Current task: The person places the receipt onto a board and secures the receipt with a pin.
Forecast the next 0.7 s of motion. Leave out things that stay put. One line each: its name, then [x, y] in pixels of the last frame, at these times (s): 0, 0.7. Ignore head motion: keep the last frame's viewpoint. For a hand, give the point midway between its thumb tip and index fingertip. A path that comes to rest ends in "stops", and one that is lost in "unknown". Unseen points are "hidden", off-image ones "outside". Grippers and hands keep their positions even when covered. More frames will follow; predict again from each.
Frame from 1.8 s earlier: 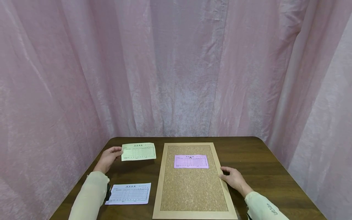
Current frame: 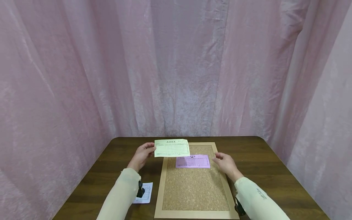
light green paper receipt: [172, 148] [183, 152]
left hand: [155, 146] [166, 148]
right hand: [212, 155] [206, 151]

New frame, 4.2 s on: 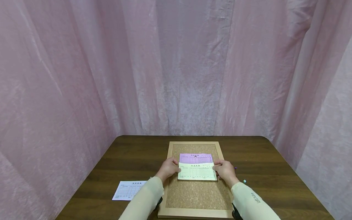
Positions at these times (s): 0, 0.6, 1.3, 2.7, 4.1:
right hand: [212, 166] [212, 167] [213, 169] [210, 168] [208, 174]

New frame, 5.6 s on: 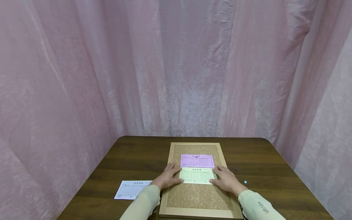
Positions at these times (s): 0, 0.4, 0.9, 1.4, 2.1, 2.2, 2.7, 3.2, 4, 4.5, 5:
right hand: [210, 174] [211, 173] [213, 171] [216, 166] [227, 159] [228, 159] [234, 160] [238, 163] [237, 166] stops

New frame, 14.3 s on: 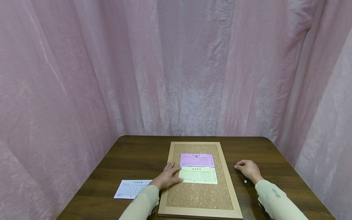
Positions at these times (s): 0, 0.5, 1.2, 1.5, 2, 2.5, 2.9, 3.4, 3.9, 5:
purple push pin: [236, 166] [236, 164] [231, 161] [227, 159] [225, 159] [219, 158] [211, 159] [204, 161] [202, 163] [201, 163]
right hand: [234, 166] [235, 165] [229, 160] [225, 159] [222, 158] [216, 157] [209, 159] [203, 162] [200, 163] [198, 163]

